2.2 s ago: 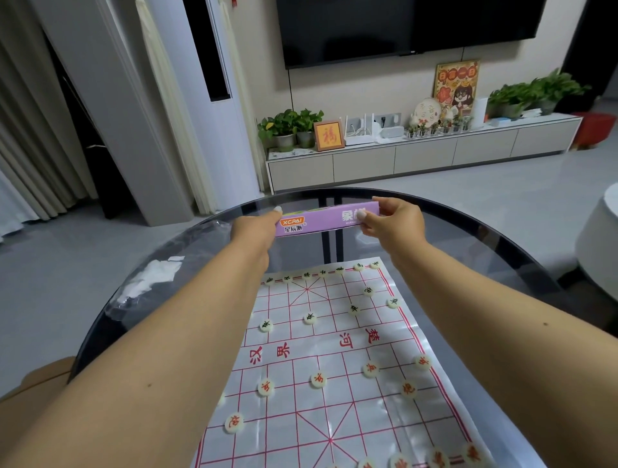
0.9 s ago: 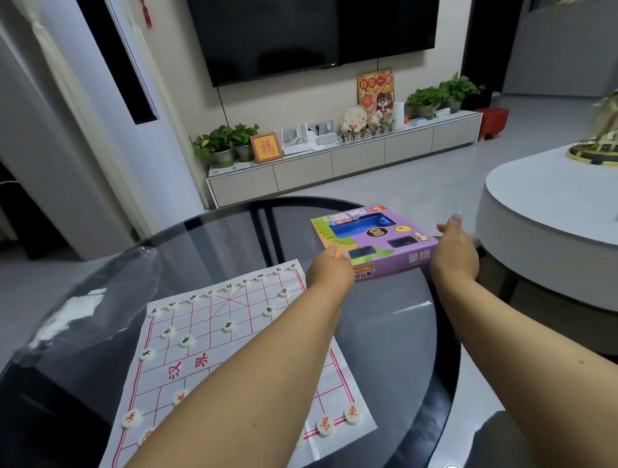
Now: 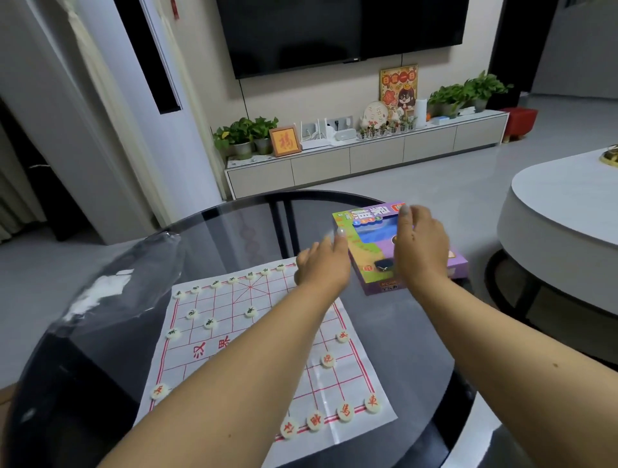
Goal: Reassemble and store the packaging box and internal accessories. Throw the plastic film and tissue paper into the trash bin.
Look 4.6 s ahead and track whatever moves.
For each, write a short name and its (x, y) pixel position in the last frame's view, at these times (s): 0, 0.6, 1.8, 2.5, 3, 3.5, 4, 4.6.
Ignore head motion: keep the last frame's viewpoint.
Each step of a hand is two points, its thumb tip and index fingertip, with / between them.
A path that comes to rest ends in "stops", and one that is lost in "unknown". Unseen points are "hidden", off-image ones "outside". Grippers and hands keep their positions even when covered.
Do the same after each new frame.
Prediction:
clear plastic film: (130, 278) (130, 278) (130, 278) (127, 308) (121, 315) (92, 318) (73, 321) (111, 319)
left hand: (334, 229)/(334, 239) (230, 290)/(238, 274) (139, 276)/(146, 309) (52, 312)/(38, 318) (53, 328)/(58, 328) (10, 305)/(16, 308) outside outside
right hand: (406, 205)/(403, 213) (256, 282)/(266, 272) (173, 253)/(188, 269) (145, 285)/(149, 285) (152, 288)/(144, 281) (115, 276)/(124, 292) (103, 308)/(100, 293) (123, 289)/(130, 238)

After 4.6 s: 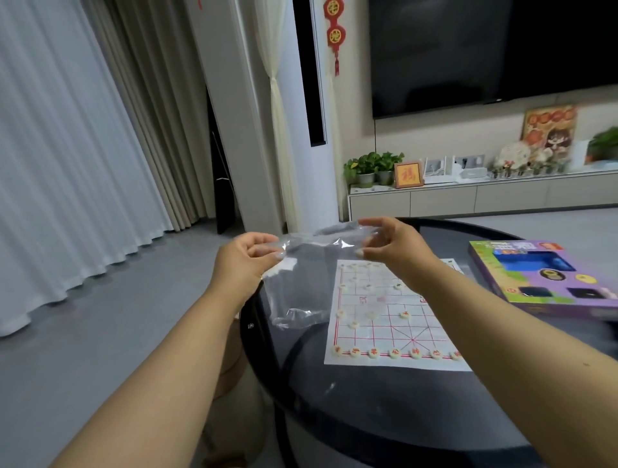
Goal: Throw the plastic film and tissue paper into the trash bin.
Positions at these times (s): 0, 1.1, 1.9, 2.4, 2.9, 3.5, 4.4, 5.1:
clear plastic film: (319, 275) (362, 275) (377, 302) (380, 285) (377, 278) (373, 298) (333, 288) (278, 298)
left hand: (283, 255)/(277, 242) (327, 267)/(293, 239) (360, 299)/(360, 291) (361, 283)/(335, 249) (366, 293)/(355, 262) (375, 311)/(370, 313) (333, 303)/(320, 265) (271, 290)/(270, 286)
right hand: (354, 251)/(358, 223) (393, 285)/(436, 237) (395, 281)/(393, 277) (402, 276)/(427, 245) (384, 302)/(388, 249) (377, 280)/(391, 252) (337, 298)/(340, 260) (279, 291)/(284, 293)

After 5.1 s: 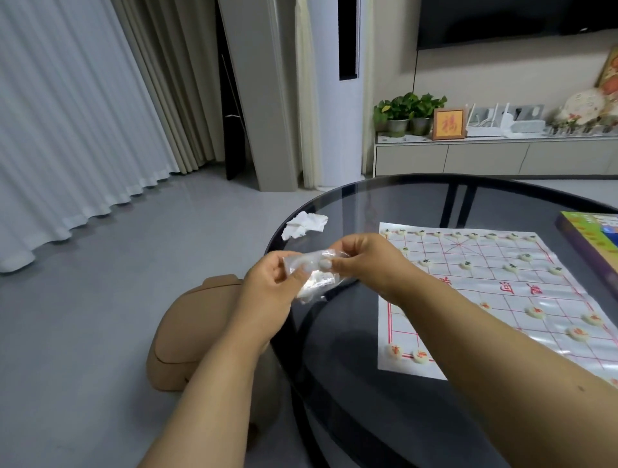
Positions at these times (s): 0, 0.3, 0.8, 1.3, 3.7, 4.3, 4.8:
clear plastic film: (315, 273) (291, 270) (286, 273) (275, 274) hidden (151, 331) (144, 339)
crumpled white tissue: (304, 225) (297, 225) (310, 241) (275, 237) (151, 337) (159, 309) (149, 314)
left hand: (309, 264)/(307, 259) (270, 267)/(281, 257) (263, 267)/(273, 261) (260, 266)/(265, 263) (143, 354)/(139, 339) (156, 330)/(158, 316) (146, 336)/(144, 323)
right hand: (320, 265)/(326, 268) (306, 216)/(309, 214) (308, 246)/(317, 239) (290, 244)/(273, 243) (224, 384)/(202, 369) (216, 390)/(203, 368) (195, 400)/(193, 369)

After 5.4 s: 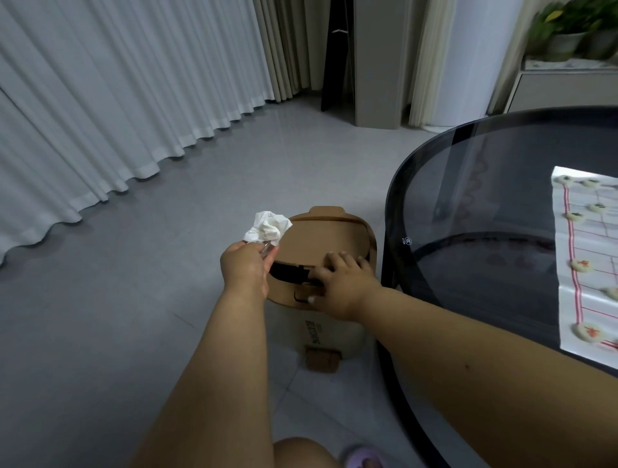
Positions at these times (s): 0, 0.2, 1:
crumpled white tissue: (268, 228) (262, 250) hidden
brown trash bin lid: (322, 243) (314, 229) (320, 241)
left hand: (266, 246)/(263, 235) (255, 260)/(257, 266) (291, 264)/(304, 250)
right hand: (310, 296)/(311, 272) (329, 254)/(332, 226) (331, 273)/(330, 246)

